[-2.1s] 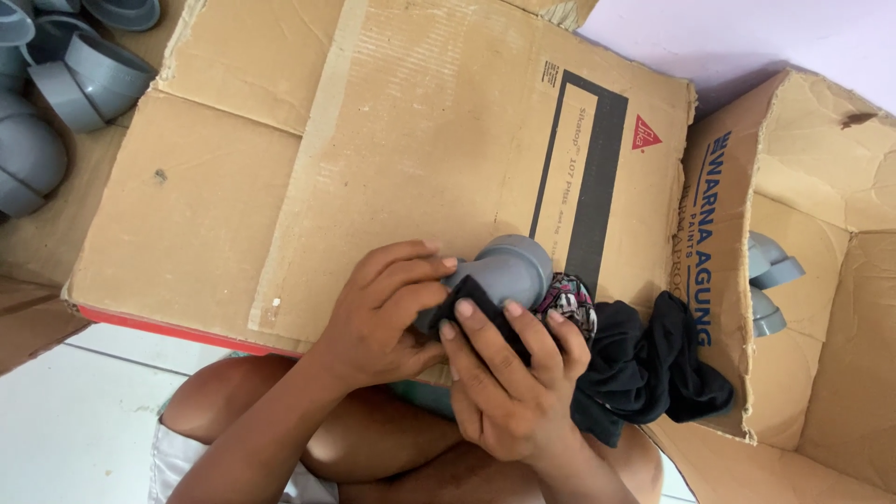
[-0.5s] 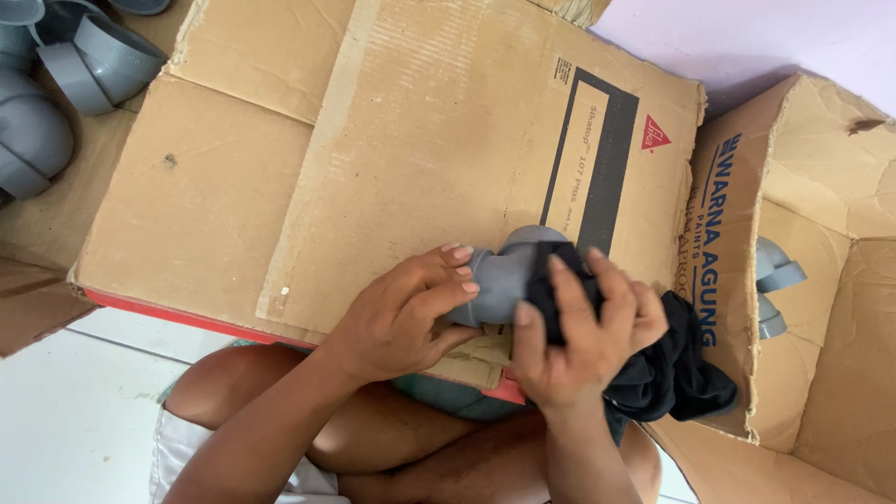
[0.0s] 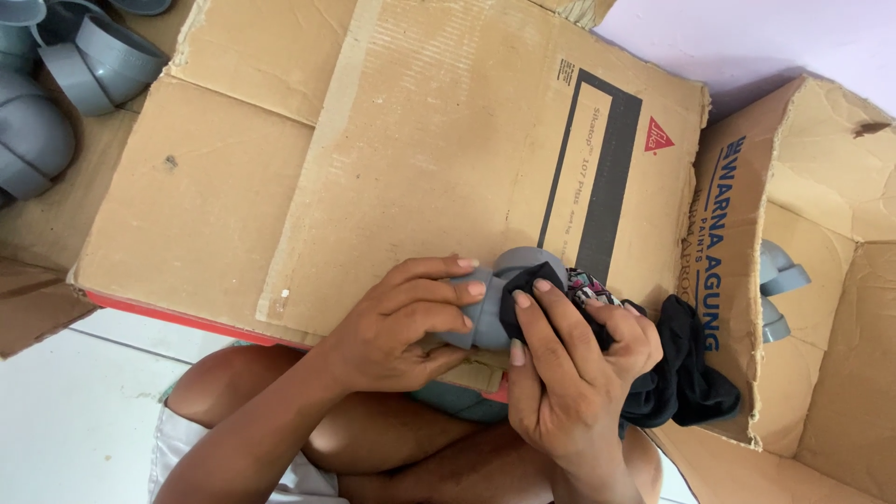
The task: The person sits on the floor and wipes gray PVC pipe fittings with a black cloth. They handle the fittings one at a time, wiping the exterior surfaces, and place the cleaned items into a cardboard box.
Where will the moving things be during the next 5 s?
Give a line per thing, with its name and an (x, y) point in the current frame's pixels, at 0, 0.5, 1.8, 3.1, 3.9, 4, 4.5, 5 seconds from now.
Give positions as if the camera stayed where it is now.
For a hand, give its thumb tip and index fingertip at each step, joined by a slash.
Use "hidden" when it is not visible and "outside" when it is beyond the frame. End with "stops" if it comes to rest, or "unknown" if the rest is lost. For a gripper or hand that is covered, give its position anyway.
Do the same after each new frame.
gray PVC elbow fitting: (493, 300) (487, 305) (484, 315) (471, 299) (479, 300) (483, 316) (470, 292) (478, 279)
left hand: (482, 349)/(466, 325) (471, 347)/(471, 344) (476, 351)/(479, 328) (457, 329)/(463, 286) (455, 335)/(467, 292) (460, 346)/(471, 321) (469, 340)/(463, 275) (465, 329)/(457, 245)
right hand: (523, 338)/(518, 297) (497, 368)/(500, 321) (530, 356)/(533, 345) (510, 355)/(513, 335) (510, 353)/(513, 340) (539, 317)/(539, 304) (497, 339)/(495, 310) (509, 316)/(491, 301)

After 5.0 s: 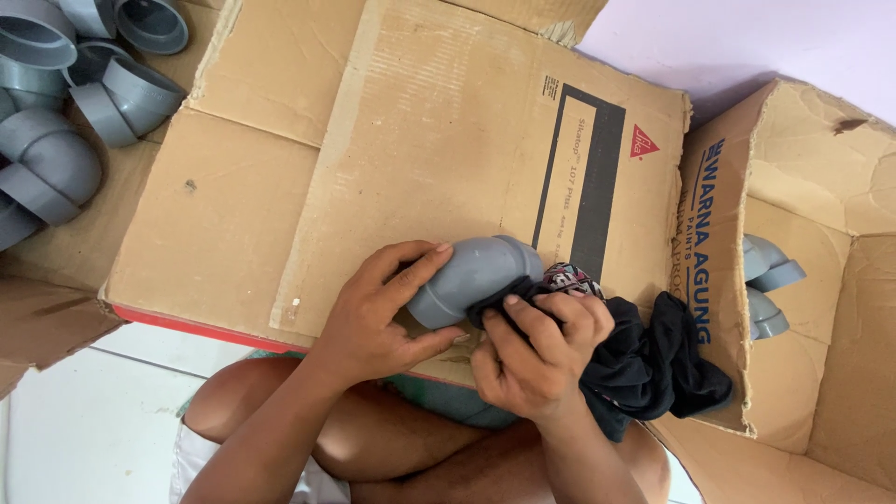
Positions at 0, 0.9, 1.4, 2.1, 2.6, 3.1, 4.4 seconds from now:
gray PVC elbow fitting: (472, 276) (469, 289) (480, 279) (477, 275) (469, 279) (475, 283) (481, 299)
black cloth with patterned patch: (622, 350) (619, 347) (603, 345) (607, 344) (605, 341) (614, 343) (622, 347)
left hand: (462, 324)/(450, 244) (452, 324)/(445, 275) (429, 310)/(442, 288) (429, 306)/(450, 289) (456, 323)/(439, 284) (456, 321)/(436, 273) (449, 323)/(448, 284)
right hand: (499, 306)/(483, 294) (506, 308)/(512, 274) (449, 348)/(435, 320) (452, 341)/(443, 308) (474, 337)/(469, 310) (492, 333)/(491, 327) (520, 338)/(521, 341)

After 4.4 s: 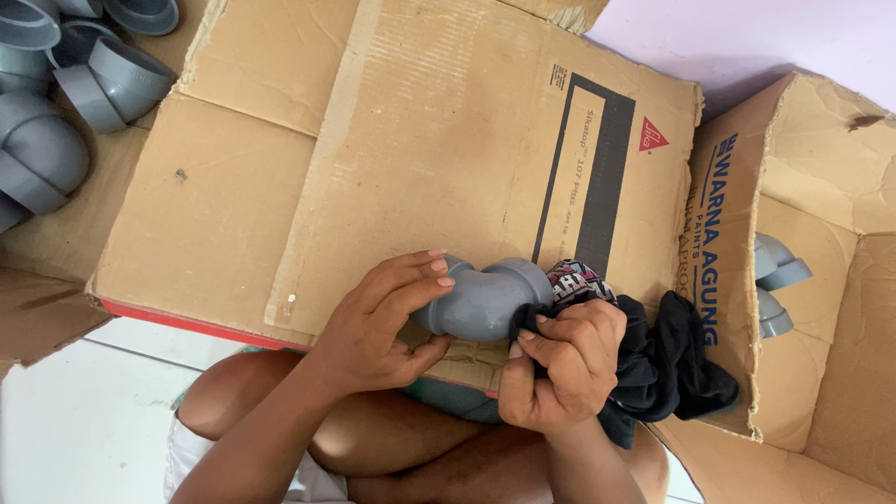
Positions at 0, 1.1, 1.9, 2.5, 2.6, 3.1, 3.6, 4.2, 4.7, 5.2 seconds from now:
gray PVC elbow fitting: (483, 301) (483, 281) (475, 285) (467, 285) (477, 277) (473, 285) (476, 295) (481, 306) (485, 300) (489, 294)
black cloth with patterned patch: (630, 354) (619, 353) (610, 350) (618, 352) (615, 353) (633, 363) (649, 379) (648, 372) (647, 365) (636, 362)
left hand: (450, 324)/(449, 285) (460, 315)/(464, 276) (454, 326)/(449, 294) (451, 313)/(447, 266) (450, 314)/(448, 263) (463, 317)/(473, 275) (471, 322)/(464, 277) (470, 343)/(469, 283) (465, 332)/(463, 282) (464, 327)/(462, 274)
right hand: (523, 341)/(524, 345) (482, 342)/(477, 346) (475, 345)/(448, 327) (458, 357)/(484, 286) (440, 367)/(442, 313) (468, 332)/(505, 278) (474, 374)/(506, 307) (518, 348)/(536, 299) (510, 356)/(535, 296) (502, 365)/(505, 342)

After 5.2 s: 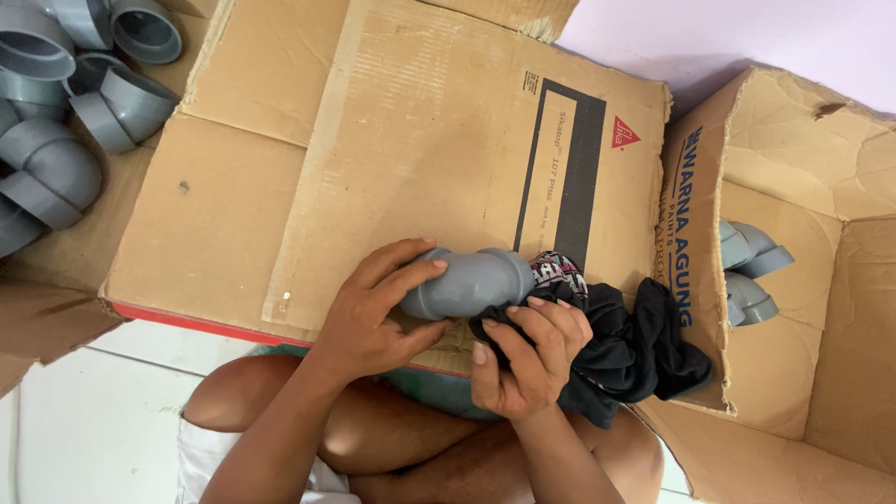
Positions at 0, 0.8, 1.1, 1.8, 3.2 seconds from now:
left hand: (448, 316)/(441, 264) (438, 312)/(429, 261) (448, 337)/(415, 268) (456, 326)/(442, 275) (451, 332)/(426, 300)
right hand: (481, 346)/(484, 327) (428, 353)/(421, 314) (465, 346)/(471, 307) (479, 314)/(460, 307) (461, 341)/(440, 319)

